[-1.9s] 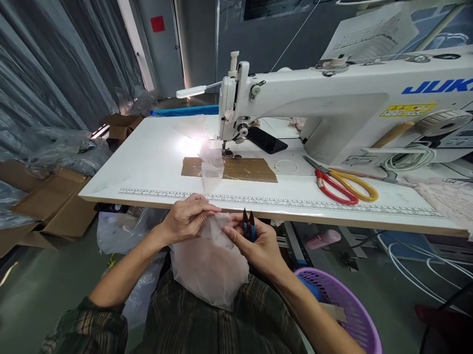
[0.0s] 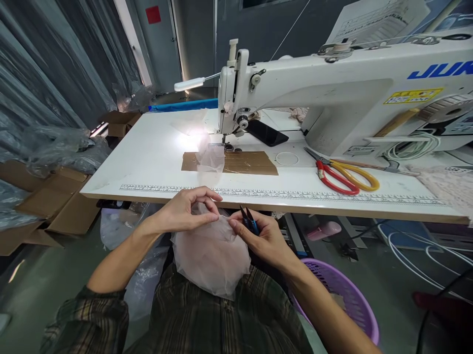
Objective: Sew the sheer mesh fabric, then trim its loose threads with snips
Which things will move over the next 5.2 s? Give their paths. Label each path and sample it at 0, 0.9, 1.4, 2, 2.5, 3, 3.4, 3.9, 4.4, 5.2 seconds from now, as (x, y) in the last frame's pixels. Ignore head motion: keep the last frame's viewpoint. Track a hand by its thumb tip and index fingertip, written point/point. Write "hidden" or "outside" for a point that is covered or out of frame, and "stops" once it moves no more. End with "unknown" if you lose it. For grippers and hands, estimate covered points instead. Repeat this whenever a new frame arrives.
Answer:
blue thread snips: (250, 222) (228, 219) (223, 219) (226, 216) (218, 216) (218, 245) (215, 218) (225, 204) (213, 218) (189, 234)
sheer pink mesh piece: (212, 241) (210, 244) (209, 244) (209, 244) (208, 246) (197, 264) (201, 258) (200, 253) (200, 258) (192, 265)
sheer pink mesh piece: (211, 167) (211, 167) (211, 167) (211, 167) (211, 167) (205, 198) (203, 198) (202, 205) (198, 210) (192, 215)
left hand: (218, 217)/(221, 203) (219, 218)/(219, 198) (219, 221)/(220, 197) (213, 247)/(223, 247) (203, 234)/(201, 239) (193, 236)/(196, 236) (194, 242)/(191, 240) (185, 234)/(189, 236) (186, 236)/(190, 237) (182, 233)/(184, 238)
right hand: (228, 221)/(228, 226) (230, 217)/(222, 226) (224, 220)/(223, 231) (211, 213)/(217, 220) (198, 216)/(204, 219) (201, 244)/(197, 252) (202, 214)/(196, 198) (216, 202)/(217, 195) (213, 222)/(209, 231) (187, 228)/(192, 243)

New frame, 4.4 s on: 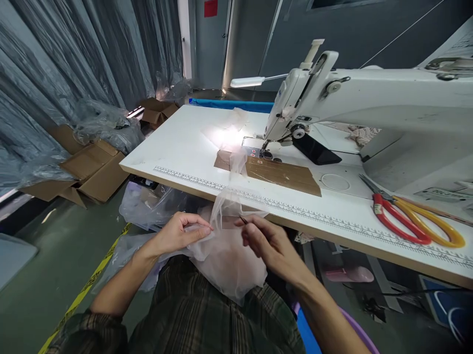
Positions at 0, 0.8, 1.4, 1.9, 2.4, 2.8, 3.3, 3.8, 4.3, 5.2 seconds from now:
blue thread snips: (243, 221) (214, 229) (258, 279) (282, 242) (215, 201) (241, 260) (248, 250) (213, 223) (212, 227) (279, 244)
sheer pink mesh piece: (220, 256) (212, 259) (219, 272) (238, 261) hidden hidden hidden hidden hidden hidden
sheer pink mesh piece: (233, 208) (229, 212) (228, 214) (228, 214) (212, 222) (210, 249) (202, 267) (192, 266) (192, 267) (222, 262)
left hand: (211, 230)/(213, 232) (208, 225)/(207, 231) (228, 244)/(231, 236) (242, 284)/(245, 252) (241, 279)/(247, 258) (209, 218)/(222, 213) (221, 231)/(215, 233) (213, 225)/(215, 230) (212, 229)/(209, 238) (219, 213)/(217, 217)
right hand: (245, 225)/(235, 233) (214, 223)/(213, 239) (233, 267)/(240, 283) (258, 227)/(254, 222) (208, 198)/(212, 211) (219, 253)/(228, 269) (231, 244)/(234, 253) (214, 216)/(217, 235) (213, 223)/(221, 242) (257, 232)/(259, 237)

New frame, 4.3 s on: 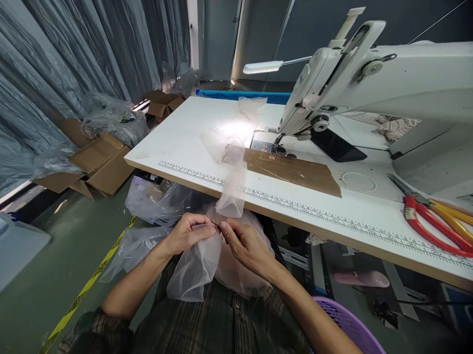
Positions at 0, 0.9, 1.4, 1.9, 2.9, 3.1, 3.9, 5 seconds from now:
blue thread snips: (217, 226) (291, 247) (264, 237) (305, 249) (307, 243) (302, 246) (279, 236) (265, 239)
sheer pink mesh piece: (196, 267) (227, 263) (232, 272) (237, 262) (238, 261) (238, 261) (238, 262) (234, 264)
sheer pink mesh piece: (234, 184) (234, 186) (229, 184) (227, 175) stops
left hand: (217, 228)/(214, 237) (225, 211)/(223, 215) (247, 254)/(251, 250) (275, 231)/(276, 235) (269, 236)/(269, 229) (267, 227)/(265, 227) (267, 237)/(260, 219) (262, 241)/(259, 213)
right hand: (219, 222)/(227, 241) (267, 233)/(269, 239) (238, 233)/(236, 231) (275, 235)/(272, 232) (279, 233)/(274, 238) (278, 234)/(274, 244) (283, 239)/(266, 249) (268, 241)/(274, 264)

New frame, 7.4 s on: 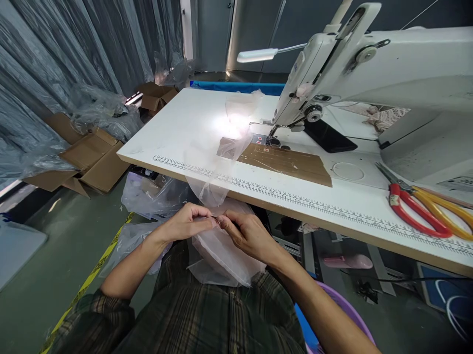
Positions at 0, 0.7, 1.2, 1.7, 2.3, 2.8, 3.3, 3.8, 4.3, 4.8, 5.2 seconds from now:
blue thread snips: (217, 218) (271, 246) (314, 194) (271, 243) (251, 227) (243, 222) (242, 235) (240, 259) (249, 255) (224, 216) (221, 218)
sheer pink mesh piece: (224, 251) (232, 249) (253, 230) (226, 244) (229, 245) (227, 238) hidden hidden hidden hidden hidden
sheer pink mesh piece: (211, 173) (211, 173) (211, 173) (211, 173) (211, 173) (211, 173) (216, 194) (222, 228) (227, 237) (218, 237) (218, 236)
left hand: (219, 222)/(214, 232) (218, 208)/(226, 203) (220, 285)/(239, 263) (196, 219)/(203, 219) (233, 256)/(241, 214) (229, 243)/(238, 211) (214, 213)/(212, 217) (218, 211)/(225, 206) (224, 224)/(222, 229) (218, 218)/(222, 222) (219, 216)/(221, 222)
right hand: (218, 216)/(227, 232) (255, 239)/(254, 248) (287, 185)/(269, 181) (253, 229)/(241, 228) (236, 223)/(241, 224) (234, 217)/(240, 223) unknown

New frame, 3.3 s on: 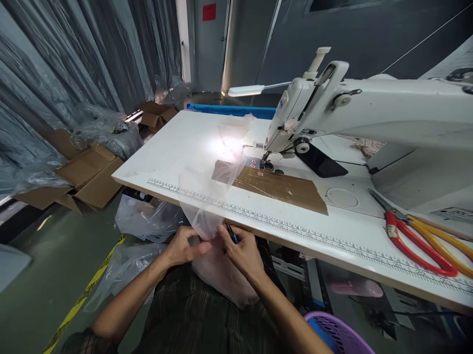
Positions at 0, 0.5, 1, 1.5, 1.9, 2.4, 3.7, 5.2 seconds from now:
blue thread snips: (239, 266) (236, 301) (245, 296) (218, 247) (216, 249) (253, 273) (236, 279) (211, 250)
sheer pink mesh piece: (209, 224) (214, 271) (219, 280) (210, 278) (210, 276) (218, 278) hidden hidden
sheer pink mesh piece: hidden (217, 203) (217, 203) (217, 203) (217, 203) (217, 203) (205, 276) (203, 276)
left hand: (209, 242)/(207, 245) (211, 244)/(219, 236) (219, 258)/(217, 261) (212, 251)/(216, 253) (213, 248)/(215, 254) (228, 251)/(225, 252) (216, 285)/(216, 267) (209, 252)/(211, 257)

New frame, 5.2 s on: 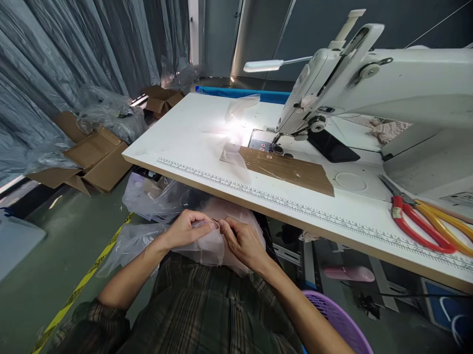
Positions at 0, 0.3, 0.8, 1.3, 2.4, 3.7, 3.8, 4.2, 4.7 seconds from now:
blue thread snips: (218, 224) (248, 249) (297, 251) (236, 229) (219, 231) (274, 248) (276, 241) (234, 210) (247, 229)
sheer pink mesh piece: (209, 246) (223, 246) (233, 246) hidden hidden hidden hidden hidden hidden
sheer pink mesh piece: (235, 159) (235, 159) (248, 153) (215, 233) (215, 264) (235, 253) (240, 252) hidden hidden
sheer pink mesh piece: hidden hidden hidden (212, 178) (212, 178) (212, 178) (212, 178) (216, 182) (211, 237)
left hand: (217, 224)/(217, 231) (231, 212)/(232, 206) (246, 171)/(242, 174) (220, 270)/(222, 265) (213, 233)/(210, 233) (239, 266)/(242, 241) (239, 271)/(243, 244) (202, 195)/(206, 180) (189, 216)/(196, 205)
right hand: (219, 222)/(224, 236) (232, 241)/(238, 250) (276, 235)/(275, 239) (218, 225)/(221, 236) (220, 226)/(227, 243) (257, 237)/(260, 245) (261, 233)/(264, 234) (221, 202)/(221, 217) (226, 228)/(230, 230)

